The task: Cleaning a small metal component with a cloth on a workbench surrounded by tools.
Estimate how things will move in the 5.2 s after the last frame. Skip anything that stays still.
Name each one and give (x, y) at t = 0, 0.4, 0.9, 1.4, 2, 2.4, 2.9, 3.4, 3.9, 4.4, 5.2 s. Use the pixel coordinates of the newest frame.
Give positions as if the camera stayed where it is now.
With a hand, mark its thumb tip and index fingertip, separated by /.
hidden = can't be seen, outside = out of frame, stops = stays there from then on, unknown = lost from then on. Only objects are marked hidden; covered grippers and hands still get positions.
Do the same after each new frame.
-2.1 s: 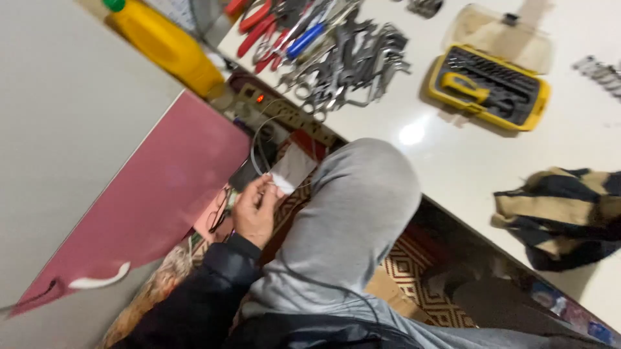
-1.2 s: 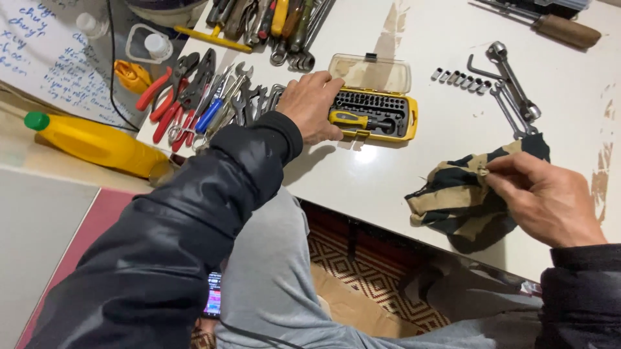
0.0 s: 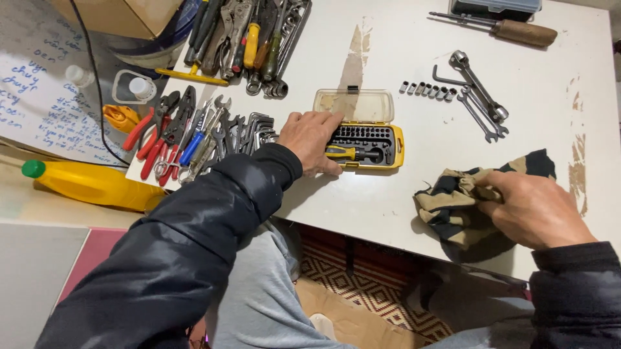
left hand: (337, 175)/(340, 113) (317, 134)/(317, 134) (326, 135)/(320, 136) (326, 135)/(318, 137) (323, 137)/(319, 139) (324, 131)/(319, 135) (407, 141)/(411, 147) (426, 158)/(434, 158) (435, 154)/(437, 162) (425, 156)/(432, 162) (435, 163)/(433, 170)
right hand: (485, 204)/(483, 185) (482, 180)/(480, 170) (466, 189)/(461, 180) (469, 187)/(461, 178) (467, 186)/(459, 177) (470, 180)/(464, 172) (470, 162)/(460, 145) (455, 171)/(451, 153) (478, 157)/(472, 146) (453, 163)/(446, 143) (458, 179)/(454, 167)

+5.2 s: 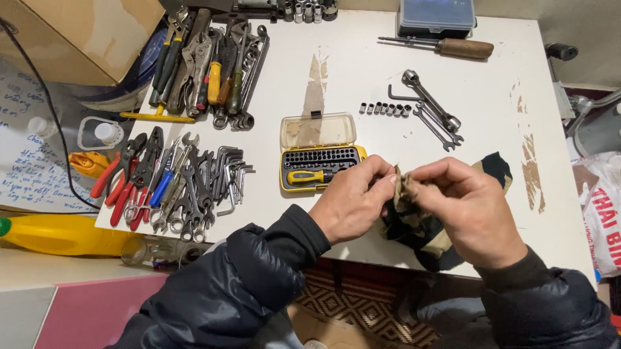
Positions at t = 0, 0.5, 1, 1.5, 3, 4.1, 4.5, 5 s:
left hand: (390, 182)/(391, 188) (397, 185)/(397, 186) (389, 187)/(395, 193) (393, 189)/(396, 198) (396, 190)/(402, 189) (394, 182)/(400, 178) (397, 178)/(403, 180) (397, 186)/(403, 183)
right hand: (414, 194)/(409, 183) (426, 186)/(417, 181) (413, 200)/(410, 190) (420, 199)/(413, 190) (428, 196)/(413, 182) (420, 191)/(417, 174) (428, 190)/(422, 170) (431, 193)/(423, 179)

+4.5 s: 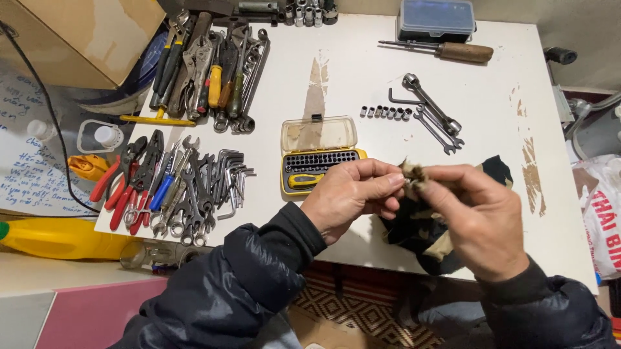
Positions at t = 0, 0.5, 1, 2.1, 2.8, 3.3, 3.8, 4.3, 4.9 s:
black and tan cloth: (423, 223) (422, 223) (426, 226) (430, 224) (430, 222) (432, 224) (438, 213) (434, 220) (431, 215)
small metal socket: hidden hidden hidden hidden hidden hidden (412, 212) (408, 194) (400, 178)
left hand: (396, 179)/(402, 181) (397, 187)/(402, 185) (393, 194)/(398, 195) (405, 207)/(406, 207) (406, 203)/(405, 203) (396, 198)/(397, 201) (403, 207)/(414, 197) (400, 187)/(402, 192) (391, 175)/(396, 175)
right hand: (427, 191)/(422, 172) (430, 194)/(423, 180) (424, 212)/(409, 197) (429, 216)/(421, 209) (431, 208)/(425, 204) (419, 216)/(409, 204) (455, 182)/(439, 162) (462, 176)/(453, 159) (436, 199)/(431, 184)

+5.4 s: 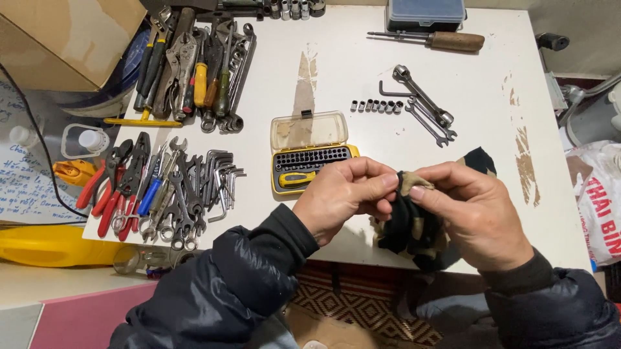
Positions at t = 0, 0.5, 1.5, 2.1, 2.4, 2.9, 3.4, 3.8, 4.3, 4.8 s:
small metal socket: hidden hidden (401, 190) (398, 205) (403, 204) hidden hidden hidden (403, 182) hidden
left hand: (390, 181)/(396, 182) (392, 190)/(398, 186) (391, 185)/(397, 192) (389, 203)/(395, 207) (395, 205)/(397, 204) (387, 206)/(389, 209) (397, 208)/(395, 209) (392, 207)/(394, 207) (393, 180)/(397, 183) (391, 177)/(393, 191)
right hand: (419, 196)/(411, 179) (413, 208)/(407, 183) (419, 203)/(410, 189) (418, 218)/(406, 202) (421, 209)/(410, 198) (419, 222)/(408, 207) (423, 216)/(412, 206) (419, 221)/(407, 209) (428, 193)/(415, 172) (409, 203)/(404, 182)

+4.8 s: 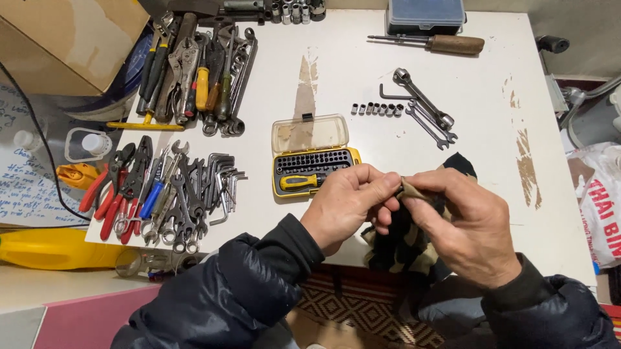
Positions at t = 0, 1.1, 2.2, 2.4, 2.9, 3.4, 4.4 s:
black and tan cloth: (408, 228) (410, 228) (406, 232) (404, 232) (421, 226) (426, 225) (408, 210)
small metal socket: hidden (392, 177) (401, 183) (402, 184) hidden hidden hidden
left hand: (393, 179)/(395, 193) (382, 175)/(397, 169) (386, 181)/(394, 172) (394, 191)/(400, 181) (406, 208)/(404, 206) (398, 229)/(390, 228) (392, 189)/(399, 185)
right hand: (410, 205)/(405, 185) (421, 192)/(413, 173) (402, 200)/(401, 180) (410, 202)/(408, 187) (438, 180)/(422, 165) (443, 224)/(449, 191) (440, 197)/(427, 172)

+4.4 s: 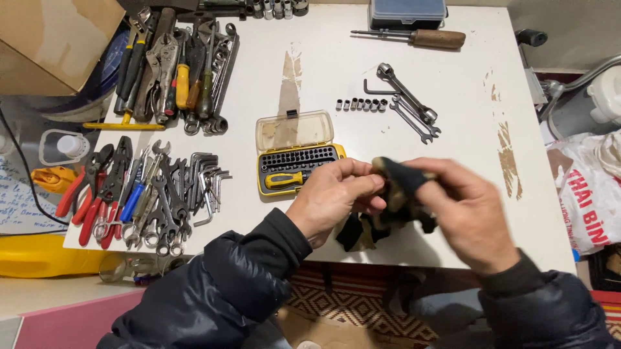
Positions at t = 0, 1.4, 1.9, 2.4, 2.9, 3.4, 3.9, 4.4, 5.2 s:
black and tan cloth: (390, 204) (395, 230) (401, 232) (402, 232) (392, 215) (399, 230) (395, 229) (387, 221) (396, 232)
left hand: (374, 182)/(381, 179) (382, 195)/(385, 201) (386, 199)/(389, 194) (389, 195)/(390, 192) (373, 169)/(379, 181) (385, 191)/(386, 189) (376, 192)/(378, 198) (381, 190)/(381, 184) (382, 196)/(384, 200)
right hand: (420, 189)/(408, 165) (407, 210)/(398, 194) (409, 195)/(400, 188) (416, 193)/(404, 186) (416, 184)/(407, 167) (411, 196)/(400, 185) (412, 209)/(394, 195) (404, 197)/(396, 177) (409, 215)/(399, 202)

